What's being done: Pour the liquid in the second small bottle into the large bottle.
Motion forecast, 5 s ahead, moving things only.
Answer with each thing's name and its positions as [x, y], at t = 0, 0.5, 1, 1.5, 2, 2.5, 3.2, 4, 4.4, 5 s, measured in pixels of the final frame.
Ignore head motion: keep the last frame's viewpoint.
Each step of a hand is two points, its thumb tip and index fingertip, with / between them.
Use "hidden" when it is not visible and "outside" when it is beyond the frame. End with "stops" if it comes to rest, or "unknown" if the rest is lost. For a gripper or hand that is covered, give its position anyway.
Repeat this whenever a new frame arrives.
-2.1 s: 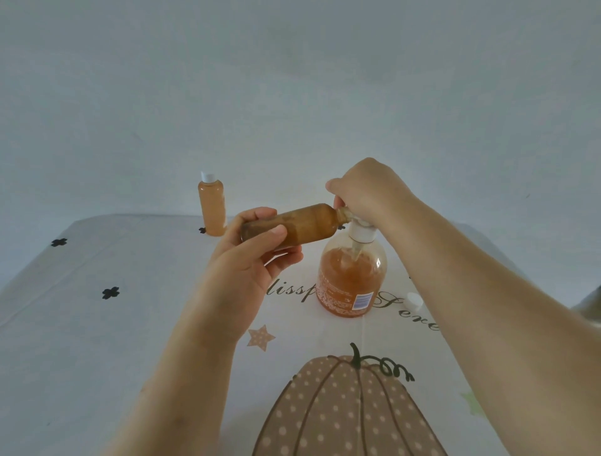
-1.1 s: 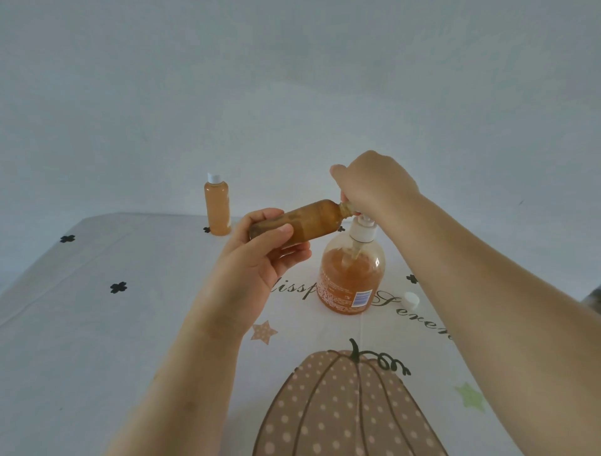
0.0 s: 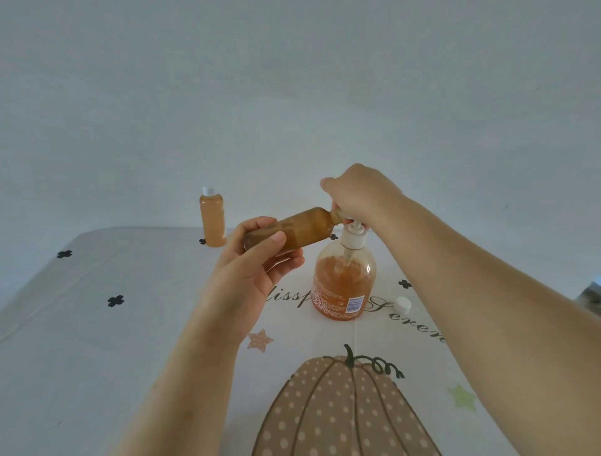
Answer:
right hand: [332, 186]/[331, 209] [331, 199]/[329, 214] [331, 188]/[332, 209] [328, 188]/[330, 211] [330, 191]/[331, 213] [342, 168]/[345, 195] [335, 199]/[330, 213] [333, 180]/[334, 206] [335, 201]/[332, 215] [336, 184]/[336, 204]

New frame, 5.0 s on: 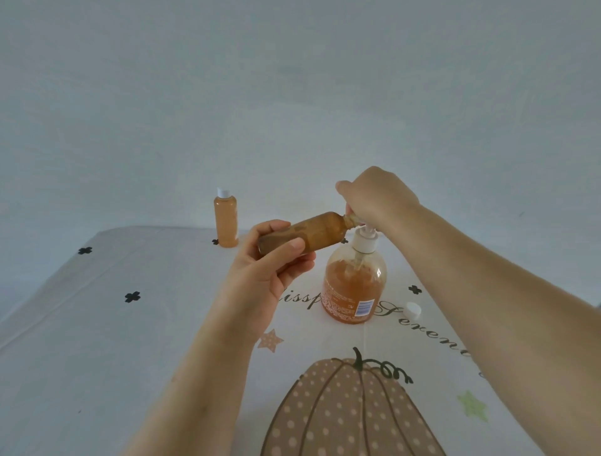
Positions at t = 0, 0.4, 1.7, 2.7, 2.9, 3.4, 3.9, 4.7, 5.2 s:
right hand: [348, 188]/[348, 207] [343, 188]/[345, 212] [344, 181]/[348, 211] [346, 203]/[342, 217] [351, 177]/[349, 206] [342, 192]/[343, 213] [342, 194]/[344, 217] [348, 188]/[347, 207] [333, 204]/[342, 213]

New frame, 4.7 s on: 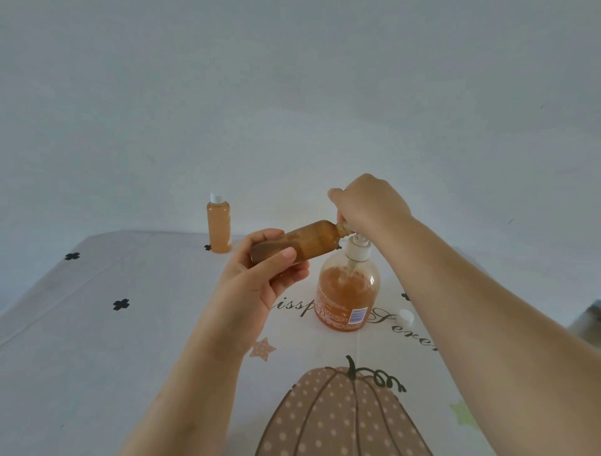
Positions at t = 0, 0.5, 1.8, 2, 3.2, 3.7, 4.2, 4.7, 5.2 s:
right hand: [342, 196]/[340, 215] [326, 211]/[335, 220] [330, 198]/[334, 218] [334, 201]/[334, 222] [339, 198]/[337, 212] [343, 201]/[337, 216] [344, 204]/[336, 216] [338, 206]/[335, 222] [338, 209]/[335, 223]

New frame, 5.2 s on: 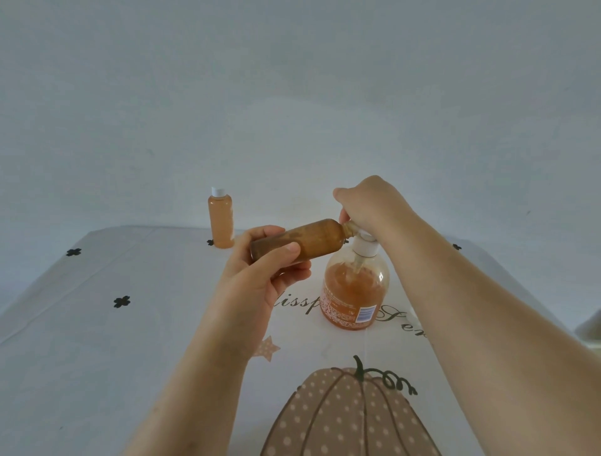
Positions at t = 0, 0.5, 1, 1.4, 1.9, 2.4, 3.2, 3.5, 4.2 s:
right hand: [344, 201]/[341, 216] [341, 191]/[342, 210] [333, 199]/[340, 216] [335, 199]/[341, 217] [337, 190]/[338, 218] [336, 195]/[336, 219] [341, 193]/[341, 209] [343, 183]/[347, 201] [337, 201]/[342, 214]

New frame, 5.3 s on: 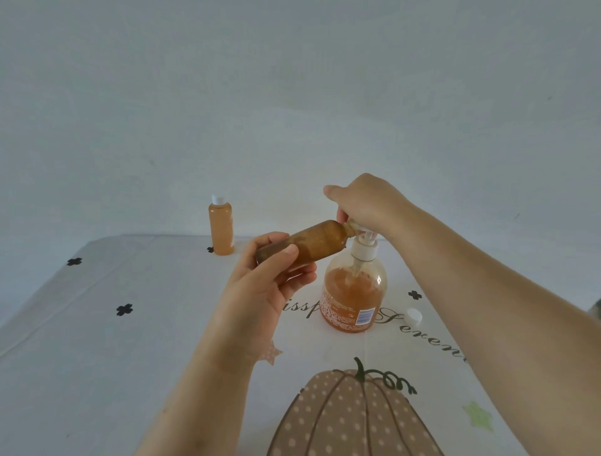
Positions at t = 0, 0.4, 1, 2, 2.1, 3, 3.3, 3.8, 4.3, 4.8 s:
right hand: [332, 189]/[339, 220] [331, 194]/[337, 222] [334, 190]/[342, 218] [336, 199]/[340, 222] [336, 199]/[340, 222] [340, 201]/[337, 222] [337, 207]/[335, 226] [336, 213]/[332, 230] [336, 202]/[335, 223] [334, 194]/[335, 223]

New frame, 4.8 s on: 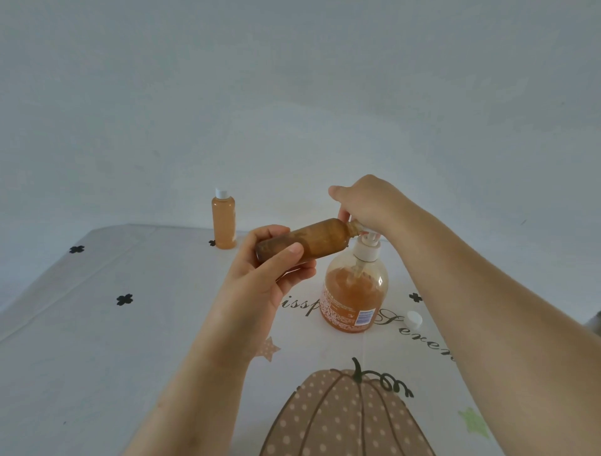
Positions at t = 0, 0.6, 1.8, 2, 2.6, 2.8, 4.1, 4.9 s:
right hand: [338, 193]/[338, 222] [342, 198]/[339, 222] [340, 201]/[341, 219] [341, 203]/[343, 220] [342, 188]/[344, 213] [344, 179]/[345, 214] [336, 186]/[339, 216] [334, 189]/[338, 222]

